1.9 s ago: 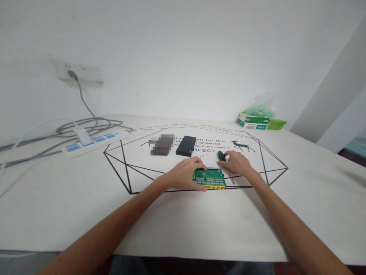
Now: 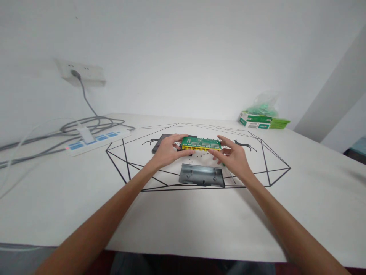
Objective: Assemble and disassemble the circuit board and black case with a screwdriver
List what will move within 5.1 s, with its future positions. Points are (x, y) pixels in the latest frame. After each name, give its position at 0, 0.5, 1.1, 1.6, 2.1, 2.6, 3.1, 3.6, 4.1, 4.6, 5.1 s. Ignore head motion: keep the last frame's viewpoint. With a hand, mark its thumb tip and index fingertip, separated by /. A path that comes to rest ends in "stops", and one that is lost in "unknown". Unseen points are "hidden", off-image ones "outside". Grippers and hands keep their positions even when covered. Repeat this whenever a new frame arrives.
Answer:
green circuit board with yellow ports: (201, 144) (203, 148) (203, 150) (200, 153) (201, 151) (204, 167) (206, 176) stops
green and black screwdriver: (220, 157) (220, 157) (220, 157) (220, 157) (220, 157) (220, 157) (220, 157) (220, 157) (220, 157) (222, 161) (229, 151)
left hand: (195, 152)/(190, 137) (191, 141)/(185, 158) (192, 144)/(185, 159) (191, 160)/(192, 142) (190, 157)/(192, 143) (196, 177)/(193, 160) (196, 187)/(193, 171) (197, 190)/(196, 173) (199, 189)/(202, 169) (189, 162)/(189, 164) (186, 164)/(186, 169)
right hand: (210, 151)/(216, 137) (217, 142)/(217, 157) (216, 143)/(219, 161) (212, 164)/(214, 149) (213, 161)/(215, 146) (215, 175)/(217, 163) (217, 186)/(219, 172) (215, 189)/(217, 173) (218, 172)/(221, 166) (216, 153)/(224, 155) (225, 144)/(229, 147)

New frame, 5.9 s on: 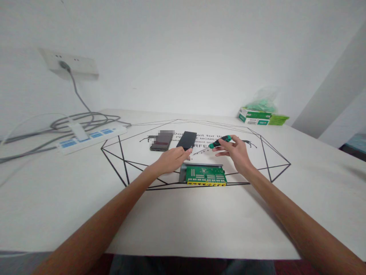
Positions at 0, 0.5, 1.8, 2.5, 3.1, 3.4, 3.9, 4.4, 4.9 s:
green and black screwdriver: (217, 144) (216, 145) (220, 140) (221, 140) (220, 139) (220, 139) (221, 139) (240, 138) (234, 142)
tiny black screw: (191, 159) (192, 159) (191, 153) (192, 153) (192, 153) (191, 152) (192, 153) (220, 165) (220, 166)
left hand: (192, 151)/(188, 161) (192, 153)/(187, 162) (191, 154)/(191, 157) (191, 154)/(192, 155) (191, 153)/(191, 156) (190, 153)/(191, 156) (192, 155)/(192, 155) (204, 172)/(203, 164) (210, 191)/(211, 170)
right hand: (219, 139)/(224, 142) (216, 141)/(222, 143) (224, 135)/(226, 139) (226, 133)/(229, 138) (226, 133)/(228, 137) (226, 134)/(227, 138) (226, 132)/(227, 137) (242, 126)/(242, 129) (233, 134)/(235, 130)

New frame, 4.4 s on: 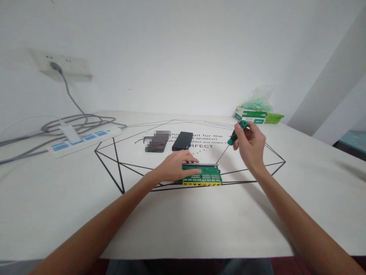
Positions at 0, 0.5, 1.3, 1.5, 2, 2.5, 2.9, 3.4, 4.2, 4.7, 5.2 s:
green and black screwdriver: (234, 137) (228, 141) (226, 142) (225, 141) (224, 139) stops
left hand: (200, 172)/(199, 165) (206, 191)/(207, 170) (207, 190)/(208, 170) (207, 190)/(207, 170) (207, 189)/(208, 170) (208, 188)/(208, 169) (208, 190)/(208, 169) (207, 189)/(206, 169) stops
right hand: (237, 126)/(237, 129) (227, 133)/(230, 129) (222, 137)/(228, 123) (227, 136)/(224, 122) (221, 139)/(225, 120) stops

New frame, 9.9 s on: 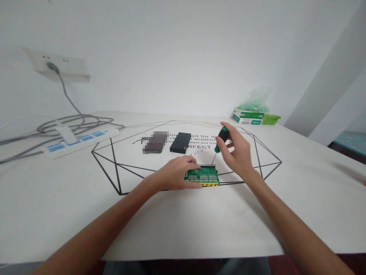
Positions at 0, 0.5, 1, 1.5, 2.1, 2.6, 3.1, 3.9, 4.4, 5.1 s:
green and black screwdriver: (221, 141) (221, 142) (220, 140) (220, 140) (226, 137) (205, 153) (205, 154) (209, 149) stops
left hand: (201, 187)/(200, 171) (201, 187)/(201, 171) (201, 187)/(201, 172) (201, 188)/(201, 171) (188, 152)/(187, 151) (186, 152)/(183, 160) (186, 154)/(185, 159) (182, 158)/(186, 154) (183, 159)/(184, 159) (182, 158)/(184, 158)
right hand: (220, 139)/(219, 124) (217, 143)/(219, 127) (217, 142)/(219, 125) (215, 143)/(219, 125) (219, 138)/(232, 120) (200, 157)/(206, 149) (200, 158)/(205, 151) (203, 153)/(211, 145) (204, 153)/(213, 144) (204, 151)/(214, 143)

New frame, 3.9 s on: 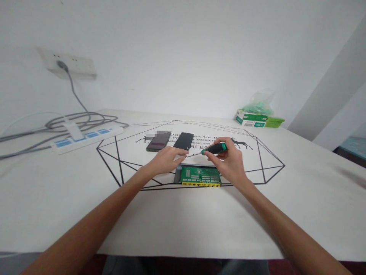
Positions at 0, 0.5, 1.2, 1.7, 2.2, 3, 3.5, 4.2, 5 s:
green and black screwdriver: (212, 150) (212, 148) (214, 147) (215, 147) (223, 136) (209, 141) (208, 144) stops
tiny black screw: (186, 157) (186, 157) (186, 157) (187, 157) (201, 157) (201, 175) stops
left hand: (185, 158)/(189, 154) (185, 158)/(187, 159) (185, 158)/(187, 158) (186, 158)/(186, 159) (201, 160)/(204, 159) (202, 171)/(205, 173) (203, 173)/(205, 175) stops
right hand: (206, 153)/(215, 146) (207, 153)/(216, 144) (207, 152)/(217, 143) (208, 150)/(218, 141) (218, 136)/(231, 122) (202, 144)/(211, 126) (201, 147)/(210, 128) (202, 148)/(209, 129) (203, 148)/(206, 129)

